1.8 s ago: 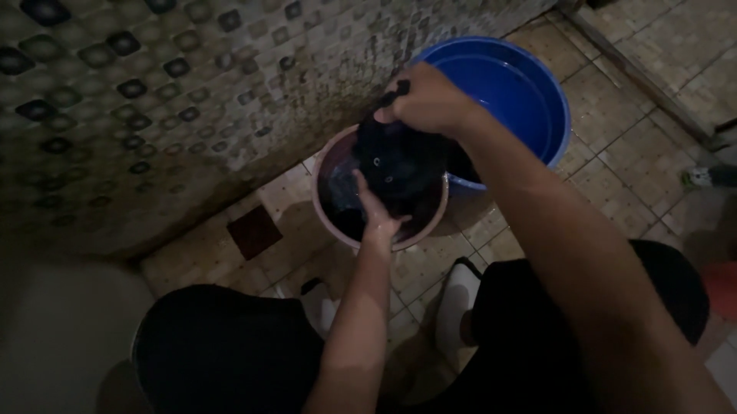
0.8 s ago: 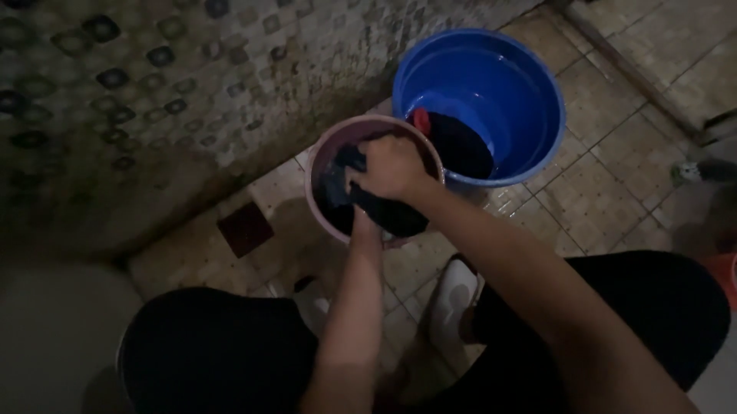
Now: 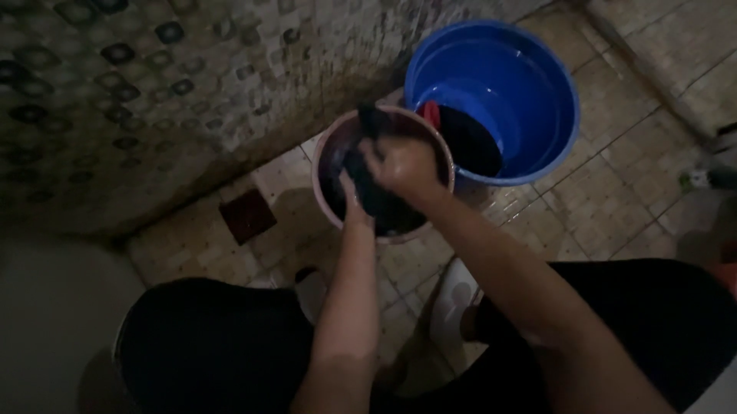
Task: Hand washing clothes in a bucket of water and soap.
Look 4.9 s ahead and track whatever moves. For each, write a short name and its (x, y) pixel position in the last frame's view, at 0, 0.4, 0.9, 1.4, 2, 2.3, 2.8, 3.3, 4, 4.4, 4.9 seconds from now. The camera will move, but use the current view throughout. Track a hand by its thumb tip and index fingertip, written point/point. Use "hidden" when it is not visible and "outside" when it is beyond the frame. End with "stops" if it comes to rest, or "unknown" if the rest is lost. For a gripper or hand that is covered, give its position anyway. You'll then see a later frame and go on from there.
black garment: (380, 193) (392, 193) (374, 164) (374, 176) (394, 111) (367, 122) (370, 171) (361, 206) (430, 120) (500, 86) (474, 147)
left hand: (345, 163)/(364, 147) (348, 158)/(377, 148) (330, 136)/(361, 126) (347, 137)/(371, 127) (355, 153)/(382, 153) (373, 165)/(401, 157) (361, 162)/(385, 149) (367, 166)/(395, 159) (366, 160)/(393, 160) (363, 153)/(374, 157) (348, 150)/(355, 152)
right hand: (364, 151)/(384, 155) (369, 150)/(383, 139) (363, 145)/(374, 132) (371, 130)/(382, 119) (424, 50)/(428, 43) (388, 105)/(402, 98) (383, 136)/(391, 114) (362, 197)/(373, 176) (495, 43)/(481, 49) (547, 21)/(551, 15) (563, 36)/(567, 41)

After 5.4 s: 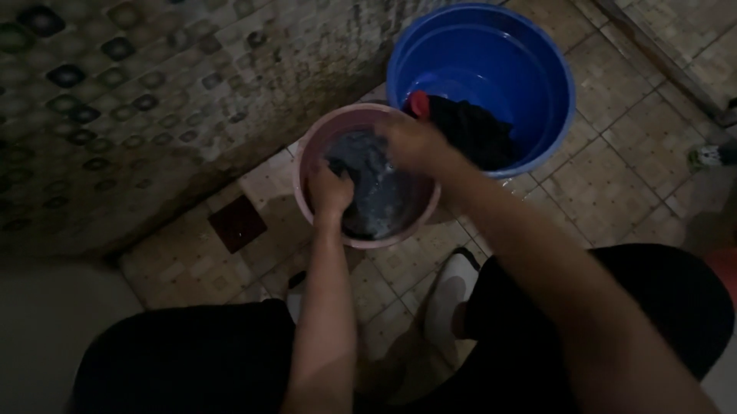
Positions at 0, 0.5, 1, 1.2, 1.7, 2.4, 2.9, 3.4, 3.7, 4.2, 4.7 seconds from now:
gray garment: (368, 178) (354, 175) (358, 167) (358, 165) (357, 159) (367, 190) (366, 148) (343, 171) (350, 172) (367, 121) (367, 146)
left hand: (345, 171)/(326, 159) (349, 193)/(332, 169) (357, 216)/(356, 206) (357, 211)/(355, 199) (357, 199)/(354, 200) (332, 147)/(330, 159) (327, 1)/outside (321, 9)/(316, 20) (289, 15)/outside (324, 112)/(321, 92) (288, 24)/outside
right hand: (391, 146)/(382, 130) (367, 199)/(371, 167) (384, 202)/(389, 194) (384, 200)/(389, 192) (380, 193)/(387, 186) (402, 143)/(411, 142) (410, 42)/(441, 52) (366, 109)/(384, 102) (393, 42)/(384, 48) outside outside

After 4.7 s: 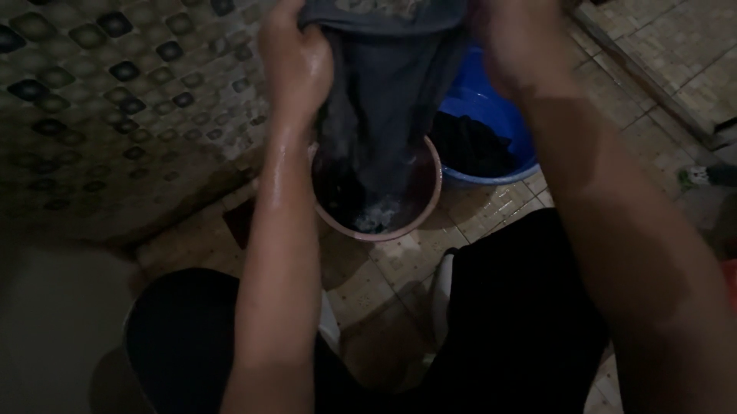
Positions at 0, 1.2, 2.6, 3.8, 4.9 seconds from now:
gray garment: (383, 92) (386, 113) (363, 168) (385, 171) (363, 172)
left hand: (312, 23)/outside (354, 131)/(364, 127) (359, 159)/(371, 143) (357, 165)/(383, 160) (347, 160)/(356, 165)
right hand: outside (465, 4)/(464, 12) (362, 193)/(376, 190) (384, 112)/(392, 118) (350, 186)/(351, 181)

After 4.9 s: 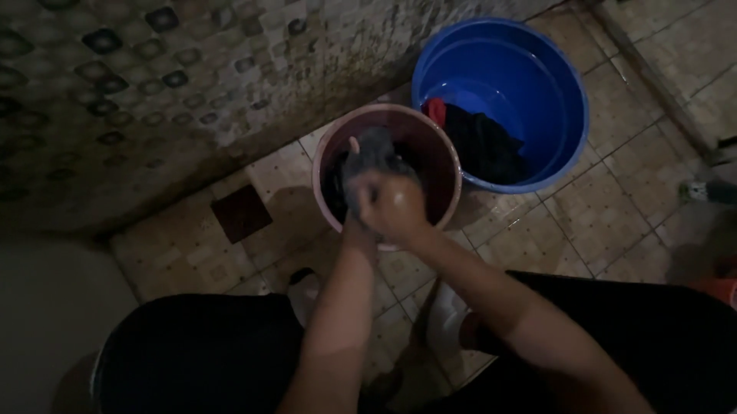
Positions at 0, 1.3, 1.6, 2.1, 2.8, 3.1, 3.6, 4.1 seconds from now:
gray garment: (373, 164) (392, 127) (370, 158) (404, 188) (411, 179) (391, 169) (386, 176) (377, 166)
left hand: (353, 147)/(364, 154) (358, 135)/(397, 138) (346, 140)/(377, 133) (373, 146)/(403, 148) (352, 153)/(399, 154) (381, 157)/(406, 153) (351, 154)/(377, 141) (366, 152)/(398, 144)
right hand: (364, 183)/(365, 176) (410, 87)/(413, 77) (353, 195)/(356, 184) (407, 121)/(406, 121) (407, 100)/(414, 104) (411, 100)/(409, 112) (381, 159)/(393, 152) (393, 136)/(401, 128)

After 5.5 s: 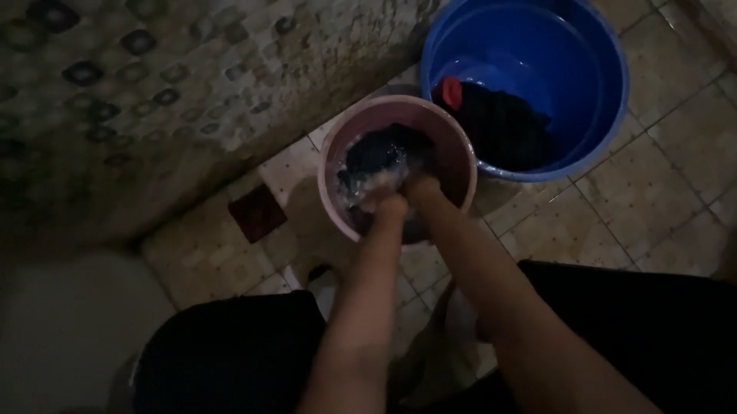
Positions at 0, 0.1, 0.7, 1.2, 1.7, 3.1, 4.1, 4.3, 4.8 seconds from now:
gray garment: (386, 173) (385, 175) (391, 175) (406, 198) (392, 178) (414, 178) (430, 92) (426, 101) (401, 124)
left hand: (400, 189)/(382, 174) (396, 189)/(381, 179) (385, 190)/(379, 194) (385, 182)/(377, 179) (387, 211)/(374, 200) (379, 131)/(374, 128) (450, 170)/(393, 81) (423, 172)/(403, 143) (350, 145)/(381, 113)
right hand: (408, 202)/(408, 185) (405, 199)/(405, 183) (401, 193)/(401, 182) (417, 191)/(411, 173) (406, 224)/(400, 193) (429, 152)/(447, 131) outside/(468, 28) outside/(478, 14) (459, 31)/(456, 25)

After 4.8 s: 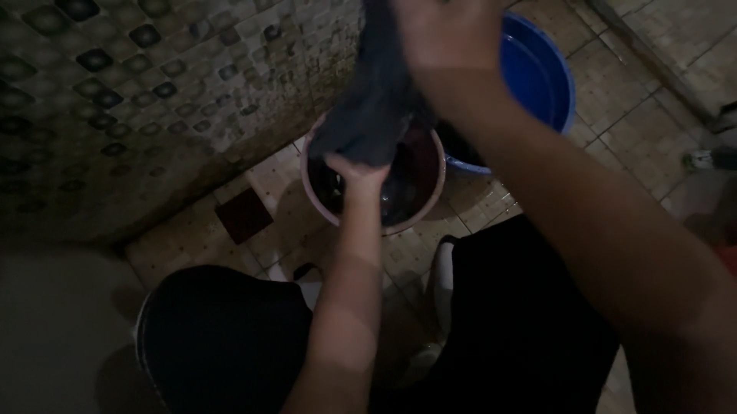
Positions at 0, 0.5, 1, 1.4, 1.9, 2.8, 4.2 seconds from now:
gray garment: (371, 103) (332, 153) (386, 138) (356, 166) (362, 170) (370, 151) (341, 161)
left hand: (329, 133)/(356, 106) (361, 130)/(329, 126) (350, 157)/(375, 153) (324, 196)/(337, 165) (344, 164)/(366, 156) (360, 158)/(384, 149) (330, 162)/(345, 145)
right hand: (403, 5)/(402, 2) (323, 212)/(320, 176) (389, 78)/(409, 73) (317, 208)/(337, 195) (351, 168)/(375, 151) (369, 125)/(378, 122) (317, 184)/(353, 167)

